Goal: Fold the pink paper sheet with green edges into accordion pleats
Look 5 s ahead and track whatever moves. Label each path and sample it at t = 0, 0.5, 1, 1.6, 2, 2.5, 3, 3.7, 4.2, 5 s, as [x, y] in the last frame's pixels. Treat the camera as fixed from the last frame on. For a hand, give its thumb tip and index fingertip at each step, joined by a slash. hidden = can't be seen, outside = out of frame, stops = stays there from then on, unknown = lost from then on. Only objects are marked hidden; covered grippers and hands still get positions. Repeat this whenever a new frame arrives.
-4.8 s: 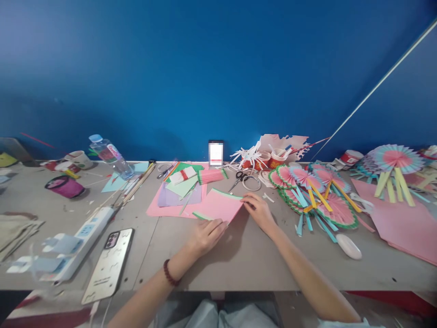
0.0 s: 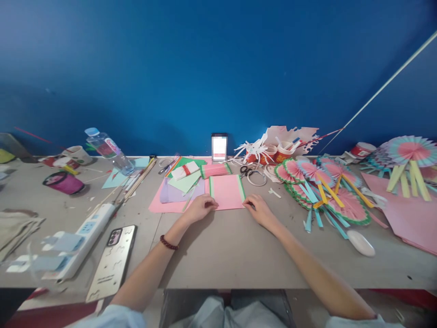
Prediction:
left hand: [215, 206]/[217, 208] [215, 206]/[217, 209] [215, 212]/[220, 216] [220, 223]/[224, 214] [226, 224]/[226, 209] [216, 213]/[219, 213] [219, 204]/[221, 208] [216, 197]/[216, 195] [219, 202]/[223, 198] [223, 206]/[224, 209]
right hand: [245, 204]/[244, 206] [245, 204]/[244, 207] [246, 212]/[239, 211] [240, 222]/[231, 210] [237, 224]/[233, 208] [239, 222]/[232, 209] [243, 207]/[239, 207] [247, 198]/[244, 201] [248, 199]/[245, 203] [240, 207]/[238, 205]

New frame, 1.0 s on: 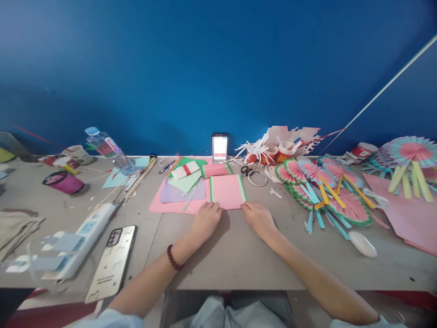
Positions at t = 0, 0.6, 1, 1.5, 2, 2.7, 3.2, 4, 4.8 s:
left hand: [216, 213]/[221, 216] [221, 224]/[225, 215] [226, 225]/[227, 209] [217, 214]/[220, 213] [220, 205]/[221, 209] [217, 198]/[217, 195] [220, 203]/[224, 198] [224, 207]/[225, 209] [222, 204]/[222, 194]
right hand: [247, 212]/[239, 212] [241, 223]/[232, 211] [238, 224]/[234, 209] [239, 223]/[232, 209] [243, 208]/[240, 207] [248, 199]/[245, 201] [249, 199]/[246, 204] [241, 207]/[239, 205] [245, 204]/[242, 208]

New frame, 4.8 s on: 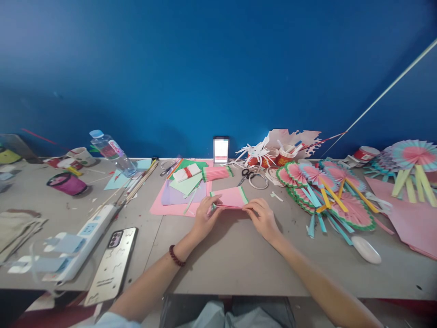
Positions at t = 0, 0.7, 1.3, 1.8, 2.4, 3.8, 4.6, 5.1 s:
pink paper sheet with green edges: [229, 198] [227, 198] [225, 201] [234, 185] [223, 191] [228, 192] stops
left hand: [223, 207]/[223, 197] [224, 209]/[225, 212] [229, 216]/[225, 207] [233, 216]/[234, 209] [217, 203]/[221, 203] [220, 207]/[224, 207] [223, 207]/[226, 210] [225, 208]/[227, 209]
right hand: [245, 207]/[242, 210] [239, 213]/[237, 210] [246, 211]/[241, 212] [250, 200]/[252, 204] [241, 215]/[233, 210] [248, 206]/[242, 207] stops

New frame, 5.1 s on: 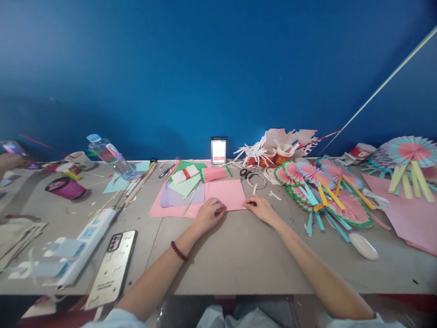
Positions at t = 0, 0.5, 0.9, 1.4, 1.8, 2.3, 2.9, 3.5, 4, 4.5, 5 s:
left hand: [223, 209]/[226, 210] [226, 209]/[226, 210] [225, 210]/[226, 212] [223, 212]/[225, 216] [219, 211]/[223, 213] [215, 210]/[219, 212] [212, 210]/[216, 215] [214, 221]/[217, 216] [221, 225]/[222, 218] [225, 225]/[226, 211] [225, 224]/[228, 210]
right hand: [244, 204]/[243, 206] [244, 206]/[244, 208] [245, 206]/[243, 208] [247, 213]/[239, 212] [245, 217]/[238, 212] [245, 216]/[238, 211] [245, 216]/[239, 211] [245, 220]/[238, 210] [239, 223]/[236, 210] [237, 224]/[234, 210] [237, 224]/[233, 209]

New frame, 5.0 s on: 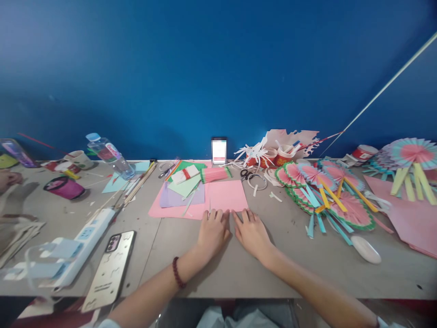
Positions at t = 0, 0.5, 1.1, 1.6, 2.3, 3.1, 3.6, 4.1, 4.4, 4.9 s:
left hand: [225, 225]/[229, 211] [221, 211]/[221, 211] [221, 206]/[223, 205] [219, 204]/[220, 202] [216, 202]/[219, 198] [234, 222]/[238, 210] [227, 216]/[233, 212] [224, 216]/[232, 216] [220, 211]/[227, 209] [216, 206]/[220, 208]
right hand: [238, 225]/[233, 211] [242, 216]/[238, 209] [248, 204]/[244, 207] [247, 204]/[243, 206] [249, 205]/[246, 210] [238, 209]/[241, 211] [238, 213]/[239, 216] [252, 204]/[246, 204] [254, 202]/[247, 202] [250, 205]/[244, 207]

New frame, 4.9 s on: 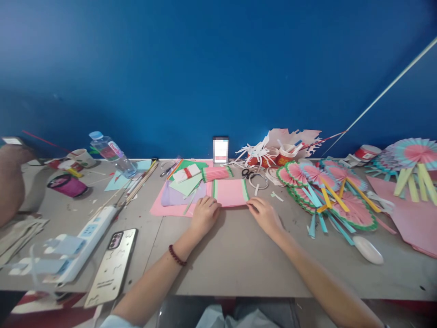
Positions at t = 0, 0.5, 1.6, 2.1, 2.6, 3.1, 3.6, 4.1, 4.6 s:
left hand: [218, 205]/[221, 207] [218, 204]/[221, 206] [220, 201]/[220, 203] [219, 202]/[220, 204] [220, 200]/[220, 204] [219, 202]/[219, 205] [219, 202]/[220, 203] [218, 205]/[222, 206] [221, 215]/[224, 207]

